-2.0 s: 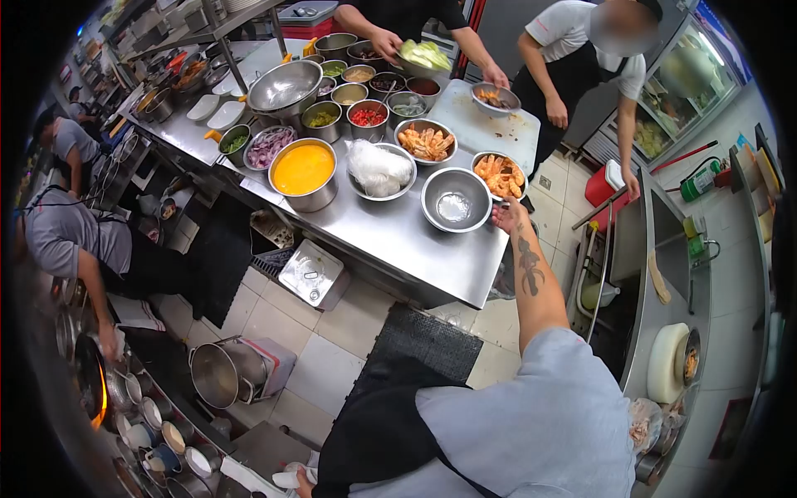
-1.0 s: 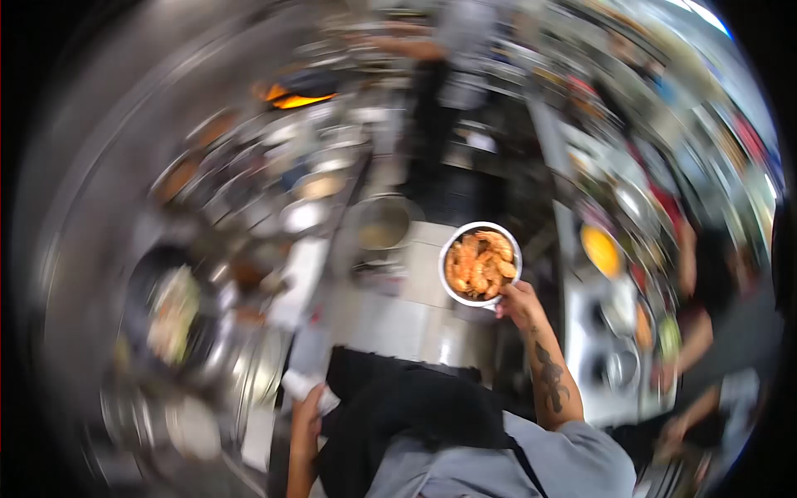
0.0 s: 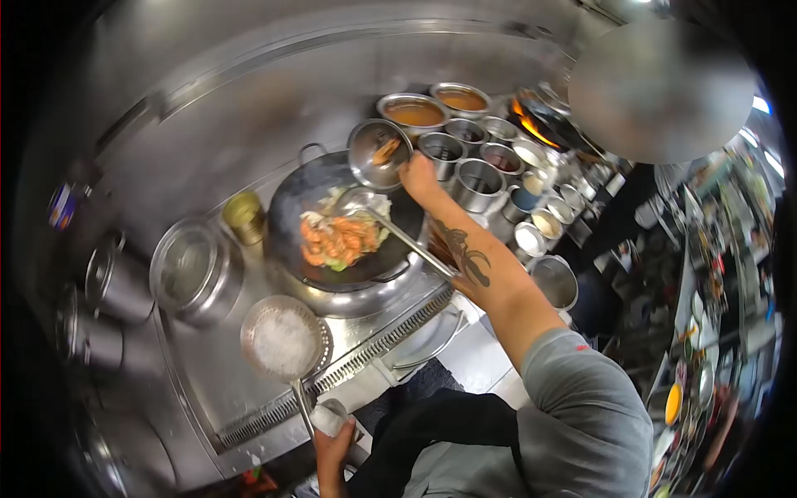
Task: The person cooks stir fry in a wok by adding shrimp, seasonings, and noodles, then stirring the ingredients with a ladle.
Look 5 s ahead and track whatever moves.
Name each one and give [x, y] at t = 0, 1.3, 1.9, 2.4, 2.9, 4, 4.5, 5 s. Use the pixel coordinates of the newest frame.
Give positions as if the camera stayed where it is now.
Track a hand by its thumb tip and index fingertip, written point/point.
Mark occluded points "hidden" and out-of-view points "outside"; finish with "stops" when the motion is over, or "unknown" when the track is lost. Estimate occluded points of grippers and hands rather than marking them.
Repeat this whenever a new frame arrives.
small steel bowl: [380, 153] [394, 176] [645, 448] [635, 495] hidden hidden hidden hidden
folded white cloth: [331, 418] [366, 403] [499, 369] [547, 405] [428, 425] [333, 454] [318, 472] [340, 432]
steel ladle with wooden handle: [406, 239] [406, 239] [406, 239] [406, 239] [417, 233] [263, 229] [230, 265] [334, 216]
left hand: [350, 421]/[336, 412] [391, 409]/[376, 395] [516, 376]/[504, 361] [556, 413]/[551, 394] [450, 430]/[435, 420] [331, 451]/[330, 441] [311, 470]/[312, 462] [335, 428]/[333, 416]
right hand: [404, 163]/[410, 162] [419, 193]/[431, 169] [631, 464]/[625, 462] [612, 465]/[604, 462] [494, 296]/[497, 271] [283, 274]/[282, 271] [222, 287]/[222, 291] [364, 231]/[349, 242]

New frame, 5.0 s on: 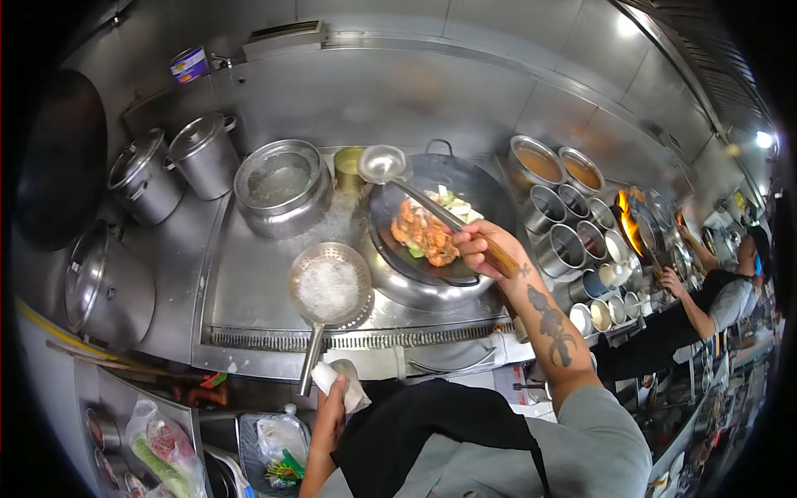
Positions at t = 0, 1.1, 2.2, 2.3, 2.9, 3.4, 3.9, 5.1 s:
portion of orange shrimp: [423, 233] [423, 233] [423, 233] [423, 233] [440, 240] [436, 233] stops
folded white cloth: [340, 383] [290, 406] [449, 303] [452, 291] [452, 285] [443, 282] [381, 341] [372, 353]
steel ladle with wooden handle: [436, 209] [325, 198] [490, 232] [496, 227] [503, 215] [457, 177] [333, 189] [482, 239]
left hand: [340, 376]/[342, 368] [293, 401]/[292, 394] [431, 280]/[455, 288] [441, 272]/[461, 278] [463, 278]/[467, 279] [450, 274]/[454, 276] [384, 351]/[366, 328] [373, 367]/[361, 348]
right hand: [470, 228]/[454, 229] [320, 223]/[322, 225] [526, 270]/[520, 264] [533, 277]/[527, 268] [547, 292]/[548, 269] [481, 241]/[478, 216] [330, 218]/[330, 216] [503, 293]/[500, 281]

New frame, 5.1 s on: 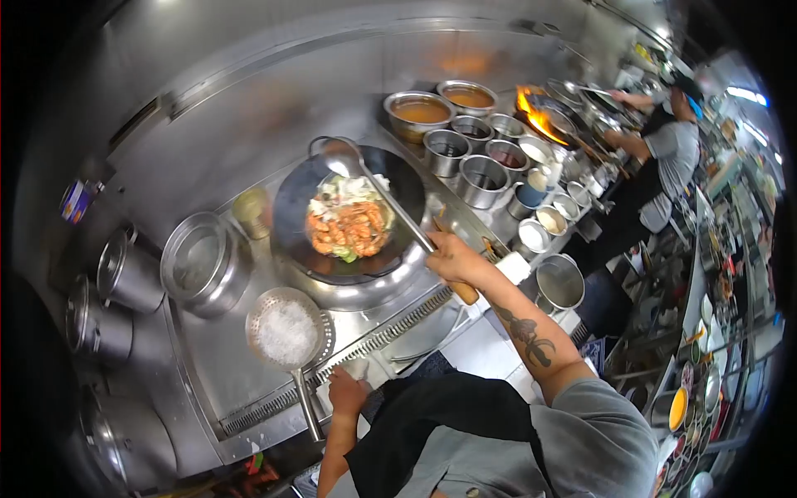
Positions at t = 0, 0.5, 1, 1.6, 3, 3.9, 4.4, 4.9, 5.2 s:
steel ladle with wooden handle: [397, 212] [524, 234] [615, 323] [622, 316] [629, 280] [629, 273] [633, 269] [631, 259] [631, 254]
small metal seasoning spoon: hidden hidden [619, 204] [595, 192] hidden [588, 197] [586, 189] [581, 198] [572, 202]
left hand: [361, 383]/[341, 372] [369, 387]/[338, 370] [504, 286]/[494, 266] [589, 191]/[583, 184] [563, 195]/[561, 194] [576, 199]/[573, 200] [574, 196]/[571, 195] [568, 200]/[565, 201] [552, 199]/[550, 202]
right hand: [429, 260]/[421, 250] [542, 296]/[532, 281] [612, 367]/[615, 357] [621, 349]/[620, 346] [633, 310]/[632, 308] [634, 307]/[630, 303] [636, 300]/[633, 296] [635, 290]/[633, 287] [637, 282]/[632, 280]

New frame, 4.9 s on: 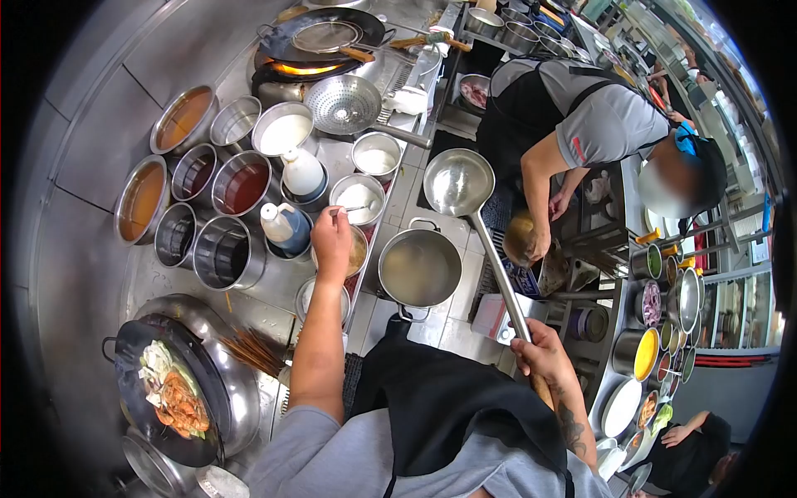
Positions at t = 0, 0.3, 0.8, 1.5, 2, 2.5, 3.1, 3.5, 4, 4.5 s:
steel ladle with wooden handle: [498, 270] [495, 269] [470, 270] [484, 267] [483, 266] [480, 268] [480, 276] [478, 279] [471, 290] [462, 305]
small metal seasoning spoon: [354, 209] [347, 215] [345, 192] [364, 201] [358, 203] [346, 203] [331, 251] [330, 257] [327, 268] [319, 264]
left hand: [343, 210]/[342, 210] [321, 217]/[324, 220] [328, 196]/[327, 196] [352, 200]/[350, 198] [347, 203]/[347, 204] [316, 207]/[318, 208] [324, 254]/[320, 251] [317, 259]/[318, 258] [311, 269]/[313, 268] [308, 266]/[307, 263]
right hand: [514, 344]/[511, 332] [514, 339]/[506, 326] [494, 327]/[485, 317] [502, 330]/[496, 318] [504, 330]/[497, 317] [500, 329]/[492, 316] [503, 336]/[493, 321] [505, 342]/[496, 331] [503, 354]/[493, 340] [499, 366]/[487, 352]

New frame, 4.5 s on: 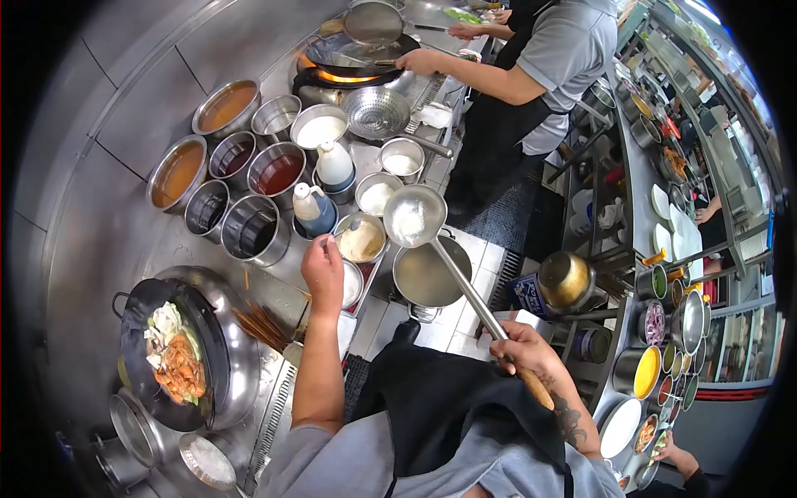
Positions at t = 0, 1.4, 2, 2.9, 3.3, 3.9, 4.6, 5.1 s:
steel ladle with wooden handle: [466, 288] [471, 277] [501, 244] [503, 210] [491, 212] [501, 211] [489, 206] [486, 205]
small metal seasoning spoon: [342, 233] [338, 236] [386, 153] [387, 159] [391, 135] [398, 157] [389, 136] [410, 184]
left hand: [331, 240]/[330, 238] [316, 241]/[319, 242] [376, 156]/[376, 157] [369, 156]/[370, 160] [384, 133]/[383, 136] [386, 148]/[384, 154] [381, 132]/[380, 137] [401, 200]/[379, 175]
right hand: [496, 349]/[485, 336] [499, 338]/[490, 326] [515, 296]/[506, 286] [517, 259]/[508, 250] [503, 253]/[495, 246] [513, 256]/[505, 248] [502, 250]/[493, 243] [507, 261]/[497, 250]

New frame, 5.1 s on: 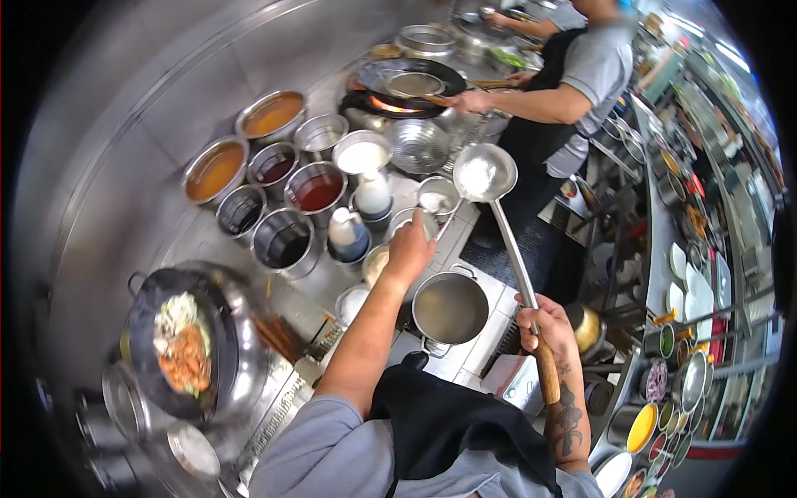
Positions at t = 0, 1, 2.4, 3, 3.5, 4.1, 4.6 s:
steel ladle with wooden handle: [514, 258] [237, 264] [201, 267] [190, 351] [183, 382] [191, 382] [170, 362]
chopped pale green vegetables: [176, 319] [176, 319] [176, 319] [176, 319] [171, 325] [172, 336] [181, 330]
left hand: [434, 239]/[416, 212] outside [321, 494]/[322, 495] outside outside outside [212, 453]/[195, 442]
right hand: [526, 312]/[519, 300] [246, 277]/[250, 283] [220, 284]/[223, 287] [213, 370]/[215, 362] [202, 399]/[204, 396] [210, 395]/[213, 397] [197, 385]/[195, 369]

